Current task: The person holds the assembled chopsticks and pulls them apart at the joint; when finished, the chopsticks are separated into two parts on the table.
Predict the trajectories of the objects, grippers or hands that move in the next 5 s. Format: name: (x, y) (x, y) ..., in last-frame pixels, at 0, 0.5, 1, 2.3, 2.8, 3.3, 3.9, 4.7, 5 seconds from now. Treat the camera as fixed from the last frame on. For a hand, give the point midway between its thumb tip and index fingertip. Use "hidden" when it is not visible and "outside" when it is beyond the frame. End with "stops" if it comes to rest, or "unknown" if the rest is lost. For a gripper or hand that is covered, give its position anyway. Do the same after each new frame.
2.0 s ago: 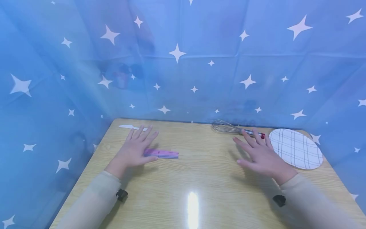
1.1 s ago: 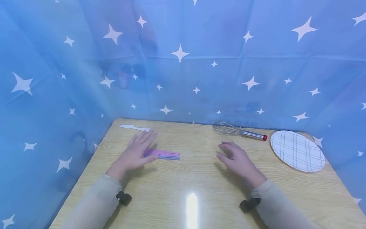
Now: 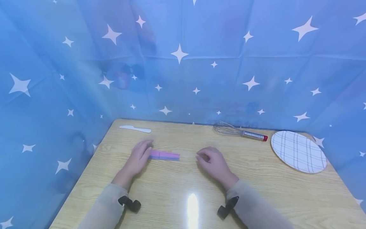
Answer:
pink chopstick half: (154, 152) (154, 152) (154, 152) (156, 150) (154, 150) (155, 151) (157, 153) (176, 156) (182, 154)
pink chopstick half: (169, 153) (169, 153) (169, 153) (169, 154) (170, 153) (171, 153) (176, 154) (193, 157) (198, 156)
left hand: (156, 144) (157, 148) (158, 151) (158, 151) (159, 151) (159, 152) (162, 155) (176, 158) (181, 156)
right hand: (202, 156) (193, 155) (181, 156) (176, 155) (175, 153) (177, 154) (186, 155) (203, 158) (208, 157)

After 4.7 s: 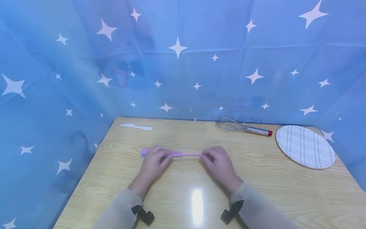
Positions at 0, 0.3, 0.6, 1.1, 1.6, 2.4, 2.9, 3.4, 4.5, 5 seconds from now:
pink chopstick half: (176, 155) (181, 153) (188, 153) (199, 151) (207, 150) (208, 148) (209, 148) (207, 147) stops
pink chopstick half: (194, 155) (199, 154) (206, 153) (218, 152) (227, 151) (227, 150) (228, 149) stops
left hand: (177, 156) (182, 154) (188, 153) (199, 151) (208, 150) (209, 149) (210, 148) (209, 148) (207, 147) (206, 146)
right hand: (205, 156) (210, 155) (217, 154) (229, 152) (238, 151) (238, 151) (238, 151) (240, 149) stops

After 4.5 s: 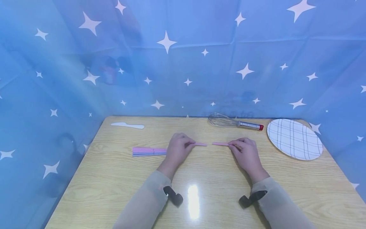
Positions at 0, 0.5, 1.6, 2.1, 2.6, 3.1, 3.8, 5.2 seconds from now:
left hand: (200, 144) (199, 143) (198, 142) (198, 142) (199, 142) (199, 139) (189, 139) (153, 148)
right hand: (234, 145) (234, 146) (235, 144) (235, 144) (237, 140) (224, 142) (199, 145) (164, 150)

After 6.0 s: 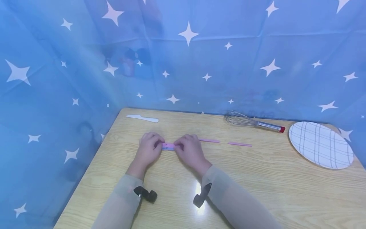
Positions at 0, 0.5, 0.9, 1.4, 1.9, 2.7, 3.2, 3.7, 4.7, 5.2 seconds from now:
pink chopstick half: (164, 144) (165, 145) (166, 145) (167, 146) (167, 146) (174, 147) (185, 149) (196, 152) (223, 154) (228, 153)
pink chopstick half: (172, 145) (173, 145) (173, 146) (174, 147) (175, 146) (184, 147) (193, 149) (204, 151) (229, 153) (232, 152)
left hand: (168, 143) (168, 144) (170, 144) (170, 145) (171, 143) (177, 143) (189, 148) (198, 151) (220, 152) (224, 150)
right hand: (178, 146) (178, 145) (178, 147) (178, 147) (180, 144) (189, 146) (198, 149) (211, 153) (235, 155) (240, 153)

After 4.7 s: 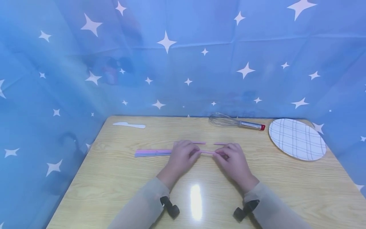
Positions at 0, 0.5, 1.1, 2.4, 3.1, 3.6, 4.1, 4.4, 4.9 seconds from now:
pink chopstick half: (202, 152) (207, 151) (204, 149) (204, 149) (199, 147) stops
pink chopstick half: (213, 153) (216, 151) (216, 151) (216, 150) (220, 148) stops
left hand: (206, 152) (209, 151) (208, 150) (208, 150) (203, 147) (202, 147) (202, 146) stops
right hand: (219, 155) (224, 152) (223, 152) (222, 152) (227, 149) stops

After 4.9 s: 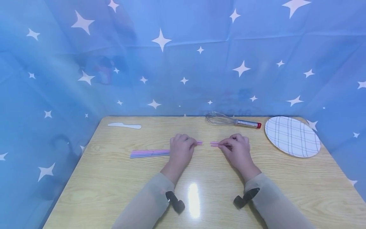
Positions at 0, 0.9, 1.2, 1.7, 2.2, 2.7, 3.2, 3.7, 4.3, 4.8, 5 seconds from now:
left hand: (201, 143) (200, 143) (200, 142) (202, 144) (183, 151) (163, 151) (156, 151) (156, 148) (154, 149) (155, 151) (156, 152)
right hand: (225, 146) (224, 145) (224, 145) (224, 145) (220, 143) (198, 148) (176, 152) (166, 151) stops

